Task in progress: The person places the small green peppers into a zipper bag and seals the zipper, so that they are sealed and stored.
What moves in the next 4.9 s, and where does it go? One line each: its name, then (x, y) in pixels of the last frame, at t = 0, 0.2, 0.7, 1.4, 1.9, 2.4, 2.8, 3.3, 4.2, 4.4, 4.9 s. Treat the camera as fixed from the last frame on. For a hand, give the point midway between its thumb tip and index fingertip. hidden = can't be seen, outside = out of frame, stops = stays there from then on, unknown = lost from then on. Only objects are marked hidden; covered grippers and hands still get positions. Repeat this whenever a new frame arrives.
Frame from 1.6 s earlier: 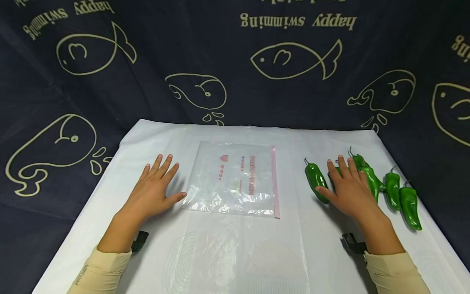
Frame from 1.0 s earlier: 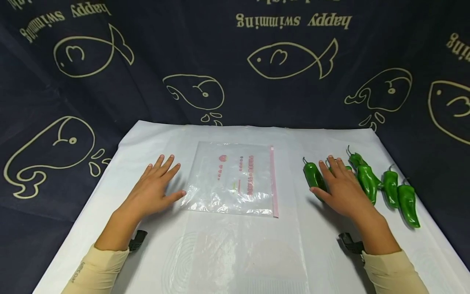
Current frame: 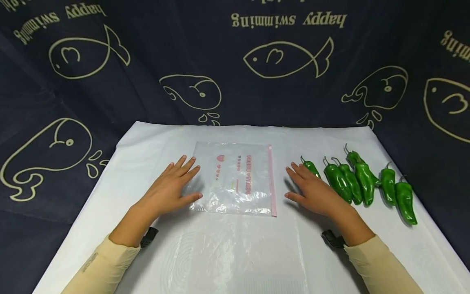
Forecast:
left hand: (200, 181) (209, 181) (236, 178) (261, 190) (271, 189) (276, 190) (278, 190) (274, 189) (274, 189) (274, 189) (277, 187)
right hand: (288, 182) (285, 183) (280, 182) (281, 185) (281, 186) (281, 186) (280, 186) (279, 185) (273, 181) unknown

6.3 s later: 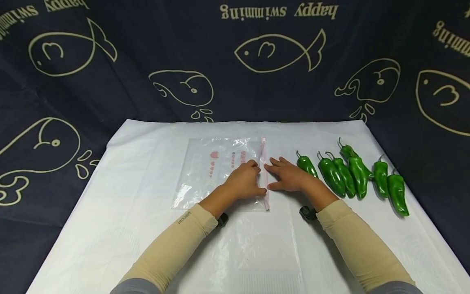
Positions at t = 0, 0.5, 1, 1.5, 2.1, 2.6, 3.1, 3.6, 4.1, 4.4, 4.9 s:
left hand: (263, 182) (266, 179) (258, 174) (256, 179) (250, 175) (245, 173) (242, 173) (247, 174) (251, 174) stops

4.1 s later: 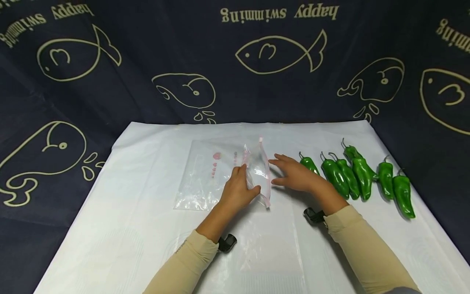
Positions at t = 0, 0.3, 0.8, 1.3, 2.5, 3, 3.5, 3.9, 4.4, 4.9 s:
small green pepper: (310, 167) (310, 167) (310, 167) (310, 167) (309, 175) (304, 175) (297, 175) (288, 174) (279, 175) (270, 174)
right hand: (271, 172) (278, 169) (295, 165) (306, 164) (309, 166) (305, 165) (299, 164) (290, 162) (282, 162) (275, 163)

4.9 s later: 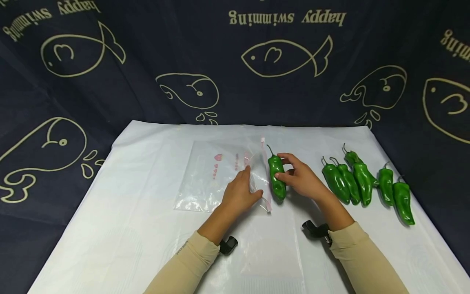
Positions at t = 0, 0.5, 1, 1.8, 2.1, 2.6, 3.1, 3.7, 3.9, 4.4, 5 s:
small green pepper: (277, 177) (274, 178) (269, 179) (265, 177) (264, 177) (260, 179) (259, 180) (258, 179) (258, 178) (257, 176) (255, 173)
right hand: (277, 166) (273, 167) (268, 167) (265, 165) (263, 165) (264, 167) (263, 169) (261, 168) (261, 168) stops

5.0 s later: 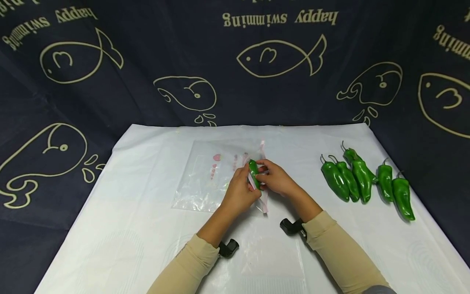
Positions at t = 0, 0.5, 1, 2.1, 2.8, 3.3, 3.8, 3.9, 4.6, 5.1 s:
right hand: (256, 170) (254, 171) (255, 174) (279, 163) (315, 160) (330, 162) (332, 165) (332, 166) (327, 169) (325, 170)

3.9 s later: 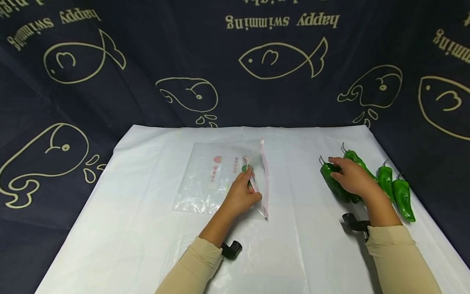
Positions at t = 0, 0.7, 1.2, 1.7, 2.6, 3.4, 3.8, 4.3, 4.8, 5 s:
small green pepper: (333, 181) (331, 182) (330, 183) (329, 182) (329, 182) (314, 175) (302, 175) (288, 173) (275, 177) (271, 178)
right hand: (333, 167) (328, 170) (326, 171) (324, 172) (324, 172) (315, 161) (304, 161) (290, 161) (277, 164) (272, 165)

